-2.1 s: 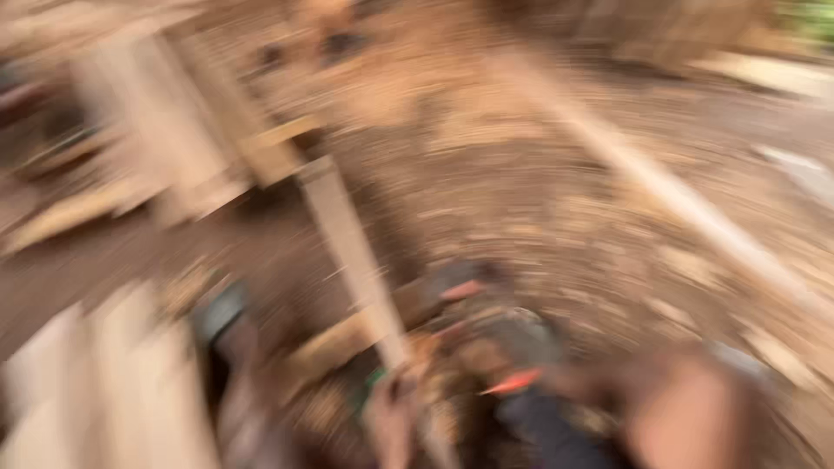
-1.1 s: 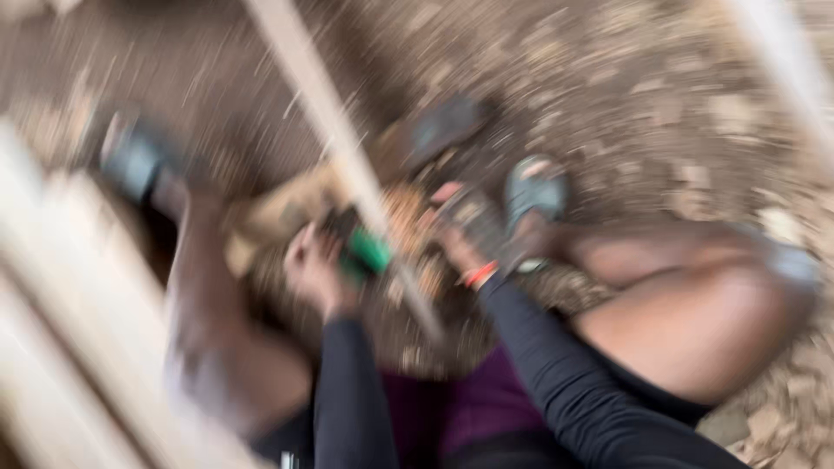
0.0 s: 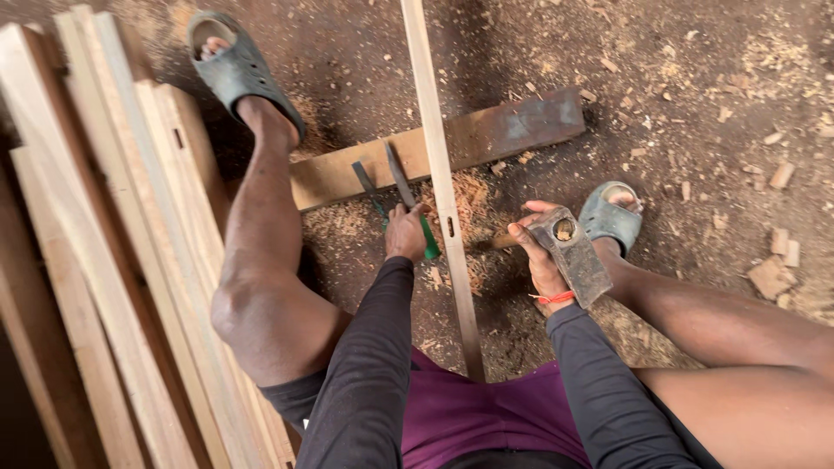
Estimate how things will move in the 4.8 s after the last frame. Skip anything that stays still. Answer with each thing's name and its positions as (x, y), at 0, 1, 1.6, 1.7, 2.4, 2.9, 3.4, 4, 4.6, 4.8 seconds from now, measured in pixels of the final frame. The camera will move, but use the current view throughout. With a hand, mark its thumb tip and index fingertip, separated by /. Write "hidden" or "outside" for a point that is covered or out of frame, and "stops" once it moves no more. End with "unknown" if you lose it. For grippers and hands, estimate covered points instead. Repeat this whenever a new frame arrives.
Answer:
steel adze hammer with wooden handle: (568, 253) (550, 247) (552, 243) (551, 242) (544, 235) (541, 237) (541, 243) (633, 211) (485, 196) (711, 219)
large chisel with bright green handle: (414, 212) (393, 163) (402, 133) (411, 133) (420, 176) (417, 174) (424, 182) (431, 232) (428, 225) (436, 243)
left hand: (415, 221)/(426, 209) (409, 168)/(396, 145) (420, 142)/(392, 109) (432, 138)/(406, 114) (453, 162)/(433, 173) (451, 160)/(434, 170) (458, 175)/(447, 172) (460, 222)/(449, 226) (465, 233)/(449, 204) (473, 250)/(458, 238)
right hand: (513, 228)/(532, 203) (495, 225)/(512, 201) (493, 220)/(512, 196) (492, 220)/(511, 196) (486, 219)/(505, 192) (481, 220)/(504, 195) (483, 218)/(489, 207) (530, 234)/(547, 243) (487, 245)/(496, 239) (523, 267)/(502, 242)

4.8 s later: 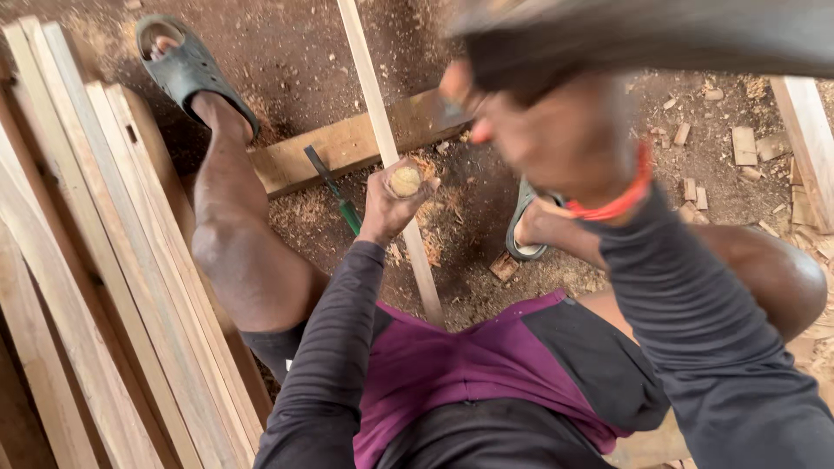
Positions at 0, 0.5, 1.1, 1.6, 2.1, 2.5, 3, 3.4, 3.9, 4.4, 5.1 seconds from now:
steel adze hammer with wooden handle: (599, 39) (431, 148) (442, 150) (431, 177) (424, 179) (508, 167) (523, 175) (526, 174) (522, 174) (519, 172) (524, 110)
large chisel with bright green handle: (404, 182) (399, 184) (399, 182) (400, 177) (400, 173) (401, 169) (394, 156) (389, 152) (384, 151) (408, 143) (403, 155)
left hand: (437, 185)/(423, 179) (427, 185)/(419, 167) (430, 183)/(422, 165) (425, 186)/(423, 171) (418, 182)/(414, 171) (430, 168)/(419, 166) (437, 157)/(424, 149) (425, 145)/(408, 147) (421, 141)/(404, 144) (438, 135)/(422, 141) (438, 152)/(418, 156)
right hand: (478, 110)/(461, 99) (449, 172)/(458, 179) (451, 182)/(450, 188) (467, 165)/(468, 155) (452, 193)/(448, 191) (451, 176)/(450, 165) (463, 170)/(466, 171) (467, 171)/(470, 169) (463, 172)/(468, 170) (460, 173)/(465, 170) (443, 136)/(459, 117)

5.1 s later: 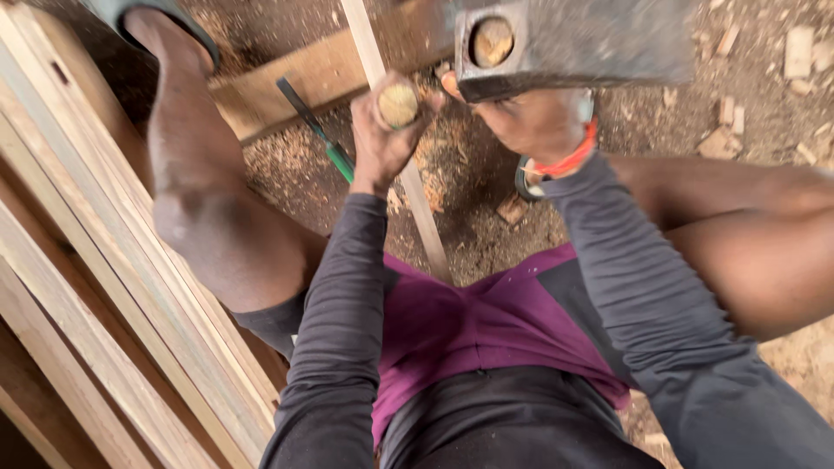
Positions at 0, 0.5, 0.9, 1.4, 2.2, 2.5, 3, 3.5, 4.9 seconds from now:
steel adze hammer with wooden handle: (560, 46) (407, 98) outside (435, 65) (468, 42) (465, 89) outside (442, 93) (516, 119)
large chisel with bright green handle: (397, 107) (397, 120) (397, 130) (393, 133) (399, 141) (404, 146) (398, 138) (394, 145) (400, 131)
left hand: (441, 102)/(416, 106) (422, 125)/(411, 101) (440, 133)/(419, 133) (434, 131)/(416, 110) (431, 141)/(412, 136) (433, 144)/(420, 131) (435, 138)/(416, 139) (431, 144)/(421, 126) (436, 135)/(425, 132)
right hand: (450, 87)/(470, 58) (441, 136)/(445, 134) (453, 63)/(463, 41) (444, 111)/(450, 106) (449, 100)/(453, 93) (444, 118)/(437, 110) (477, 58)/(472, 40) (436, 134)/(429, 117) (443, 131)/(448, 122)

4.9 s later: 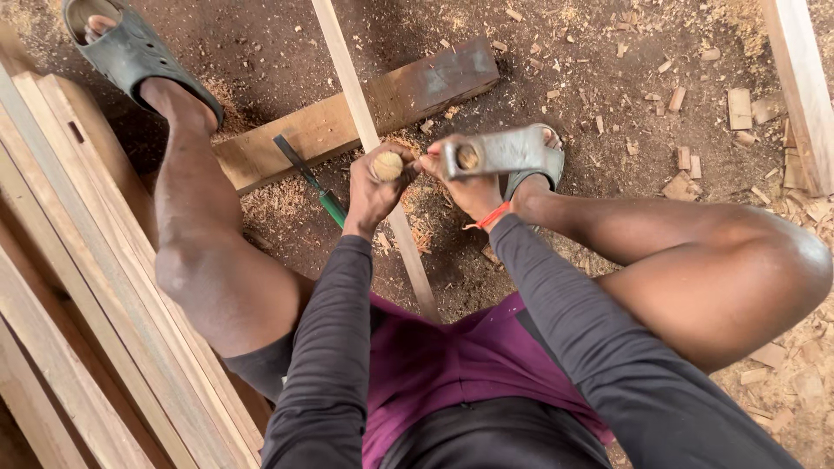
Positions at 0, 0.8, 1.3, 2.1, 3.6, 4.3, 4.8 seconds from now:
steel adze hammer with wooden handle: (493, 154) (509, 151) (506, 144) (515, 155) (469, 155) (461, 36) (378, 103)
large chisel with bright green handle: (387, 167) (405, 187) (355, 125) (345, 120) (355, 118) (360, 140) (353, 157)
left hand: (420, 169)/(410, 167) (440, 188)/(421, 181) (394, 107)/(377, 114) (364, 90)/(352, 100) (366, 73)/(360, 72) (391, 133)/(372, 126) (385, 160)/(370, 134)
right hand: (426, 165)/(431, 157) (444, 152)/(448, 154) (442, 146)/(448, 150) (453, 153)/(455, 153) (405, 168)/(408, 164) (405, 84)/(414, 66) (413, 143)/(418, 142)

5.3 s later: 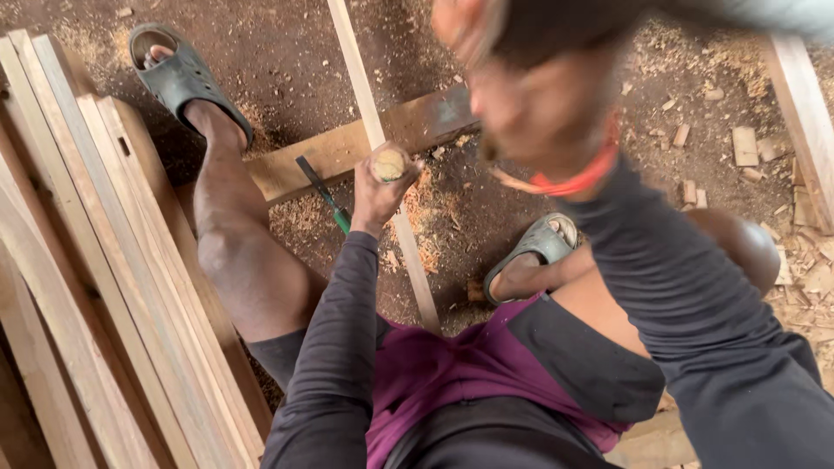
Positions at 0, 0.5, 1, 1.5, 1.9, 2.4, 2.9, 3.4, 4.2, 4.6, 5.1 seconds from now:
steel adze hammer with wooden handle: (586, 20) (450, 84) (415, 149) (493, 106) (432, 131) (431, 163) (411, 161) (498, 153) (520, 146) (523, 149) (520, 143)
large chisel with bright green handle: (387, 165) (387, 174) (387, 171) (386, 167) (389, 175) (387, 179) (386, 182) (399, 203) (365, 227) (390, 229) (390, 229)
narrow chisel with dark green handle: (330, 205) (330, 205) (330, 205) (330, 205) (330, 205) (330, 205) (330, 205) (330, 205) (330, 205) (341, 199) (355, 182)
left hand: (419, 167)/(407, 166) (417, 172)/(401, 160) (419, 189)/(412, 166) (422, 173)/(402, 158) (423, 175)/(406, 154) (416, 172)/(400, 149) (415, 181)/(409, 167) (436, 210)/(421, 200) (369, 202)/(356, 206) (367, 221)/(355, 208) (359, 210)/(368, 192)
right hand: (472, 104)/(462, 91) (445, 134)/(463, 149) (432, 174)/(429, 171) (444, 144)/(444, 151) (434, 157)/(421, 143) (449, 189)/(445, 182) (452, 184)/(450, 186) (439, 173)/(442, 165) (466, 156)/(467, 155) stops

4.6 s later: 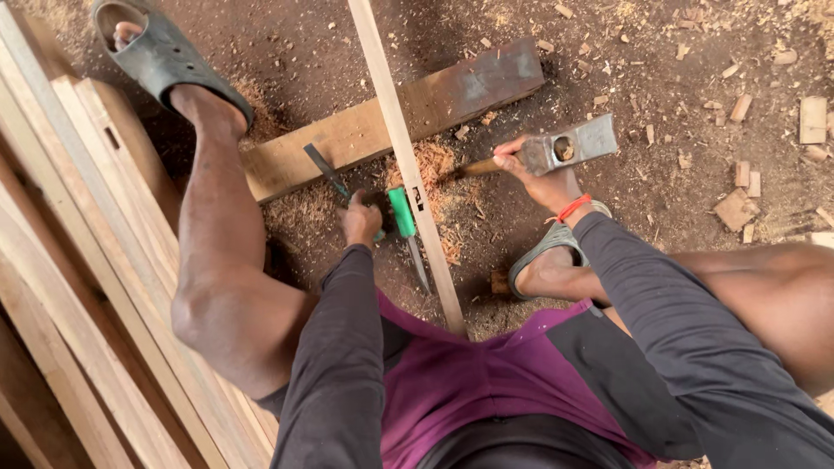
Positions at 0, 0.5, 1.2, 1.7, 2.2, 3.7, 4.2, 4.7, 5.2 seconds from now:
steel adze hammer with wooden handle: (566, 147) (562, 138) (543, 147) (545, 143) (545, 144) (548, 141) (545, 138) (547, 139) (540, 141)
narrow chisel with dark green handle: (347, 194) (364, 190) (385, 149) (369, 147) hidden (353, 169) (393, 123) (369, 126) (376, 156)
left hand: (375, 209)/(361, 193) (368, 207)/(377, 185) (429, 141)/(395, 129) (433, 123)/(406, 119) (406, 186)/(348, 166) (380, 170)/(367, 141) (431, 124)/(401, 107) (410, 107)/(395, 94) (443, 133)/(424, 122)
right hand: (499, 160)/(500, 156) (494, 156)/(497, 152) (475, 165)/(480, 160) (477, 163)/(481, 158) (477, 162)/(481, 158) (479, 158)/(485, 153) (477, 158)/(484, 152) (476, 159)/(482, 153) (469, 161)/(475, 156)

